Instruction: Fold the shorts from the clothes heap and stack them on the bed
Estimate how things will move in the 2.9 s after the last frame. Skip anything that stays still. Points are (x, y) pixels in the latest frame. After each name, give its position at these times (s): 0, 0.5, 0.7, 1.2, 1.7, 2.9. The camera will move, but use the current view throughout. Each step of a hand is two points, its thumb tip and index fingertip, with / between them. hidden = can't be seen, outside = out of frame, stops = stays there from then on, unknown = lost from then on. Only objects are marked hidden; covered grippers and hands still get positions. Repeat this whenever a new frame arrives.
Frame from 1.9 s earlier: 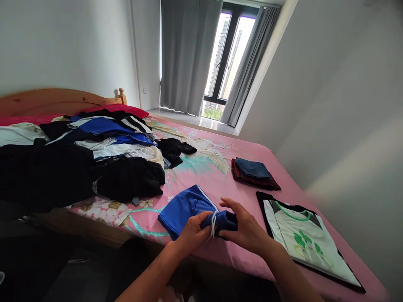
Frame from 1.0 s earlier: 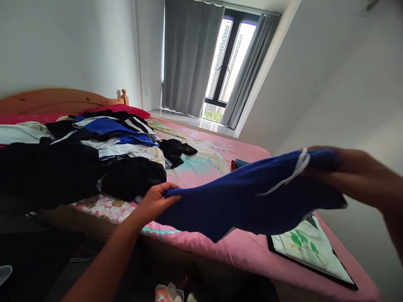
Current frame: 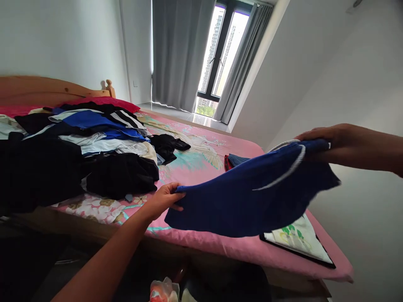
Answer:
blue shorts with white stripes: (249, 198) (205, 177) (197, 207) (198, 204) (197, 210) (197, 209)
left hand: (189, 195)/(187, 195) (171, 190)/(175, 186) (164, 232)/(176, 224) (185, 213)/(195, 208) (203, 207)/(205, 194) (203, 205)/(204, 195)
right hand: (297, 153)/(292, 144) (253, 183)/(245, 177) (244, 222)/(236, 217) (231, 205)/(225, 200) (207, 203)/(210, 192) (234, 209)/(235, 214)

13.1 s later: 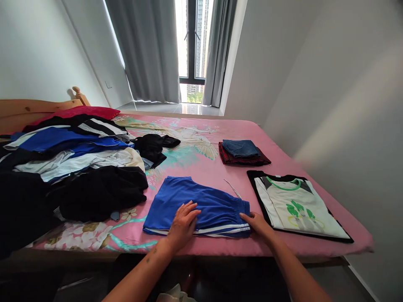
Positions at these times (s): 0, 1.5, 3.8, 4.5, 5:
blue shorts with white stripes: (195, 209) (182, 217) (189, 218) (193, 221) (193, 220)
left hand: (194, 221)/(201, 214) (189, 237)/(197, 230) (173, 222)/(181, 219) (185, 228)/(181, 210) (187, 234)/(180, 211)

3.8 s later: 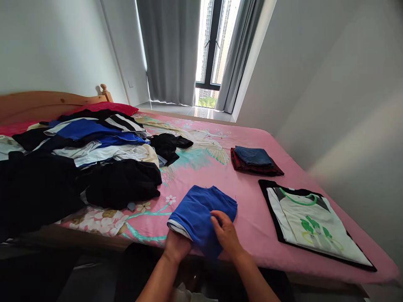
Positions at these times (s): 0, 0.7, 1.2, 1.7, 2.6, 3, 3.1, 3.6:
blue shorts with white stripes: (203, 216) (206, 220) (205, 220) (204, 220) (204, 220) (205, 223) (205, 222) (206, 231)
left hand: (188, 218)/(195, 216) (198, 226)/(195, 208) (199, 233)/(194, 209) (202, 237)/(199, 210) (178, 208)/(187, 214) (194, 229)/(196, 223) (204, 229)/(202, 224) (207, 245)/(201, 233)
right hand: (214, 219)/(212, 214) (233, 211)/(234, 220) (235, 204)/(236, 210) (201, 219)/(198, 207) (238, 232)/(234, 228) (238, 233)/(235, 230) (239, 233)/(236, 231) (235, 225)/(218, 223)

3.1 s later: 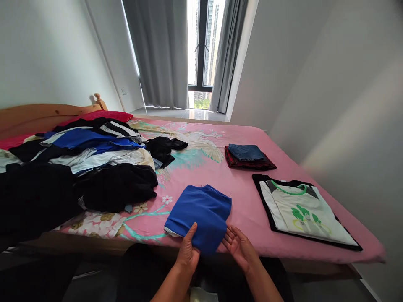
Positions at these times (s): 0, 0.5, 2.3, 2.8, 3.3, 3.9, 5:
blue shorts with white stripes: (199, 218) (200, 226) (246, 151) (247, 151) stops
black shorts: (119, 187) (119, 187) (119, 187) (119, 187) (119, 187) (119, 187) (135, 196)
left hand: (198, 224)/(196, 219) (200, 238)/(195, 228) unknown
right hand: (231, 225)/(228, 224) (227, 218)/(211, 217) (247, 152)/(249, 151) (250, 158)/(251, 156) (221, 176)/(222, 173) (197, 222)/(197, 212) (197, 216)/(197, 211)

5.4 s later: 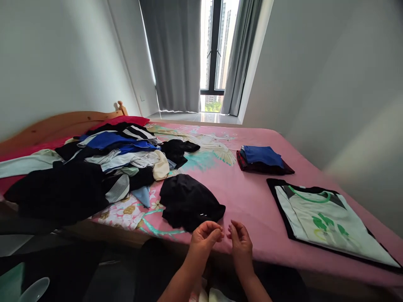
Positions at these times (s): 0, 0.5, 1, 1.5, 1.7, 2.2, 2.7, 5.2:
black shorts: (189, 202) (189, 202) (189, 202) (189, 202) (189, 202) (189, 202) (189, 202) (209, 227)
left hand: (220, 228)/(221, 228) (222, 260)/(224, 263) (228, 269)/(230, 278) (218, 266)/(226, 260) (216, 267)/(225, 260) (214, 267)/(223, 260) (210, 264)/(218, 259) (180, 210)/(180, 219)
right hand: (230, 227)/(230, 222) (228, 264)/(222, 256) (232, 267)/(225, 266) (224, 265)/(224, 261) (223, 265)/(222, 263) (222, 265)/(223, 268) (217, 263)/(218, 264) (257, 184)/(252, 186)

